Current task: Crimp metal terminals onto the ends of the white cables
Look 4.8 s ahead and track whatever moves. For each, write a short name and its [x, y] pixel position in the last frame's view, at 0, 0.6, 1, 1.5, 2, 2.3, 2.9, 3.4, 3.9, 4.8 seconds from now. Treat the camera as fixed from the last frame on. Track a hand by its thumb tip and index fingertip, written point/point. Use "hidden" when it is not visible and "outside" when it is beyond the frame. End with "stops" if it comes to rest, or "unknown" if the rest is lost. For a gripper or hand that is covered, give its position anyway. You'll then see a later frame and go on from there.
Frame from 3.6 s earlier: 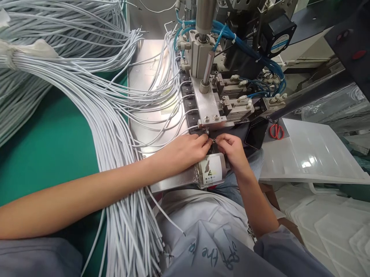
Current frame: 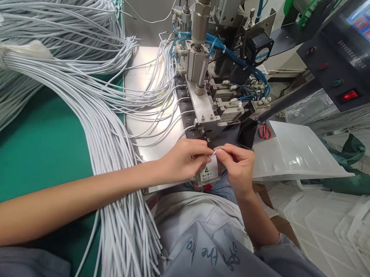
white cable: [213, 153] [210, 150] [212, 147] [208, 140] [208, 139] [207, 139] [199, 138] [197, 130] [187, 129] [187, 129]
white cable: hidden hidden hidden hidden hidden hidden hidden [152, 224] [175, 200] [218, 158]
left hand: [210, 156]/[215, 161] [201, 151]/[206, 155] [208, 152]/[208, 158] [195, 148]/[203, 145] [195, 147]/[203, 142] [195, 147]/[203, 142] [186, 146]/[187, 149] [181, 135]/[187, 140] [229, 197]/[221, 194] [212, 159]/[215, 166]
right hand: [217, 150]/[212, 155] [215, 149]/[215, 160] [216, 143]/[211, 149] [211, 139]/[210, 141] [210, 139]/[210, 142] [211, 136]/[210, 139] [225, 142]/[222, 149] [146, 216]/[149, 213] unknown

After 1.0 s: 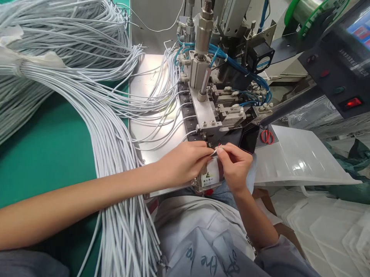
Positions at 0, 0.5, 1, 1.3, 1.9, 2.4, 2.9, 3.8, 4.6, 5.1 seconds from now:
white cable: [214, 152] [210, 145] [210, 144] [210, 144] [201, 142] [199, 135] [190, 134] stops
white cable: hidden hidden hidden hidden hidden [146, 236] [172, 212] [222, 166] [220, 165] [217, 159]
left hand: [210, 157]/[210, 164] [197, 153]/[205, 150] [198, 151]/[205, 146] [197, 152]/[205, 147] [188, 151]/[189, 154] [184, 140]/[189, 145] [231, 204]/[222, 200] [214, 165]/[217, 171] [213, 164]/[217, 171] [209, 158]/[207, 162]
right hand: [218, 149]/[213, 155] [213, 144]/[212, 146] [212, 144]/[212, 147] [213, 141]/[212, 144] [227, 147]/[224, 154] [147, 220]/[150, 217] unknown

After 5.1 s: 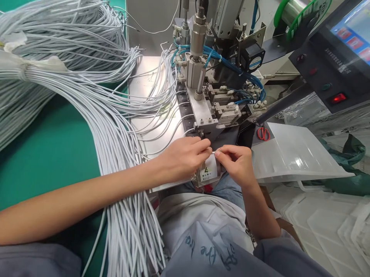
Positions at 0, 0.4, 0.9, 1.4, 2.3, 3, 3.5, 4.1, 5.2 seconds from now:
white cable: [213, 152] [210, 150] [207, 142] [207, 142] [202, 144] [194, 136] [188, 131] stops
white cable: hidden hidden hidden hidden hidden [148, 187] [177, 179] [219, 168] [216, 156]
left hand: [206, 153]/[204, 157] [206, 153]/[205, 158] [196, 148]/[200, 147] [197, 148]/[204, 143] [185, 149]/[185, 155] unknown
right hand: [215, 152]/[215, 162] [214, 146]/[211, 153] [210, 141]/[210, 145] [209, 141]/[210, 144] [219, 137]/[219, 146] [148, 187]/[149, 182] unknown

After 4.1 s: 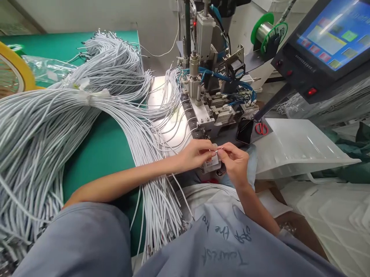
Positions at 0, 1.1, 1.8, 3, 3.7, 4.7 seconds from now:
white cable: [215, 152] [213, 144] [210, 141] stops
left hand: [216, 153]/[219, 156] [211, 148]/[212, 152] [207, 141]/[210, 144] [210, 141]/[212, 144] [208, 142]/[206, 147] [207, 141]/[208, 147]
right hand: [219, 151]/[216, 151] [215, 144]/[213, 149] [212, 139]/[212, 144] [211, 138]/[208, 141] [210, 138]/[208, 143] [211, 136]/[209, 132]

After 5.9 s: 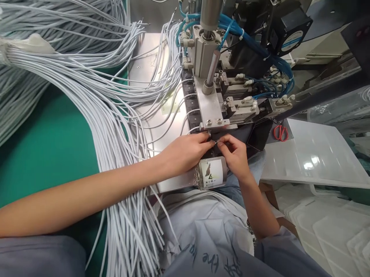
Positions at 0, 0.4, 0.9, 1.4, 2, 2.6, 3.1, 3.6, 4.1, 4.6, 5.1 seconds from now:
white cable: [167, 217] [167, 217] [167, 217] [167, 217] [184, 205] [234, 181] [230, 185] [230, 183] [227, 171] [219, 146] [215, 143]
left hand: [207, 147]/[208, 148] [203, 147]/[210, 145] [203, 150]/[210, 145] [194, 150]/[195, 153] [220, 180]/[222, 171] [225, 186]/[220, 190] [232, 189]/[229, 190] [226, 183]/[219, 189] [219, 175]/[208, 176] [204, 153]/[208, 155] [201, 148]/[209, 147]
right hand: [218, 143]/[219, 146] [218, 143]/[218, 146] [218, 139]/[217, 142] [216, 138]/[219, 146] [178, 210]/[172, 210] [244, 185]/[240, 179] [233, 185]/[230, 179] [233, 183]/[228, 186] [229, 172]/[226, 184] [227, 148]/[220, 150] [218, 140]/[218, 145]

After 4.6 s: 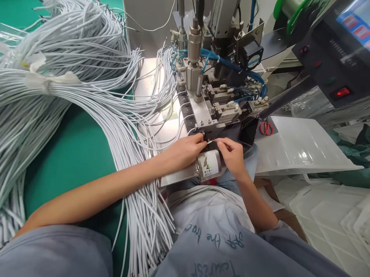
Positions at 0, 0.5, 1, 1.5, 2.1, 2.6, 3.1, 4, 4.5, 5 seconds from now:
white cable: [212, 142] [209, 140] [208, 139] [208, 139] [203, 143] [196, 132] [190, 131] stops
white cable: hidden hidden hidden hidden hidden [158, 174] [177, 169] [218, 159] [217, 156] [214, 154]
left hand: [200, 148]/[204, 150] [197, 145]/[204, 144] [201, 145]/[203, 144] [201, 144]/[203, 144] [190, 149]/[189, 155] [182, 139]/[185, 141] [224, 184]/[227, 173] [214, 161]/[221, 165] [212, 159]/[216, 164] [214, 159]/[215, 161]
right hand: [218, 142]/[213, 145] [210, 137]/[211, 141] [211, 140]/[212, 142] [210, 137]/[211, 140] [212, 135]/[215, 143] [158, 175]/[160, 175] [192, 183]/[195, 193] [220, 160]/[218, 163] [220, 154]/[215, 156] [219, 149]/[213, 154]

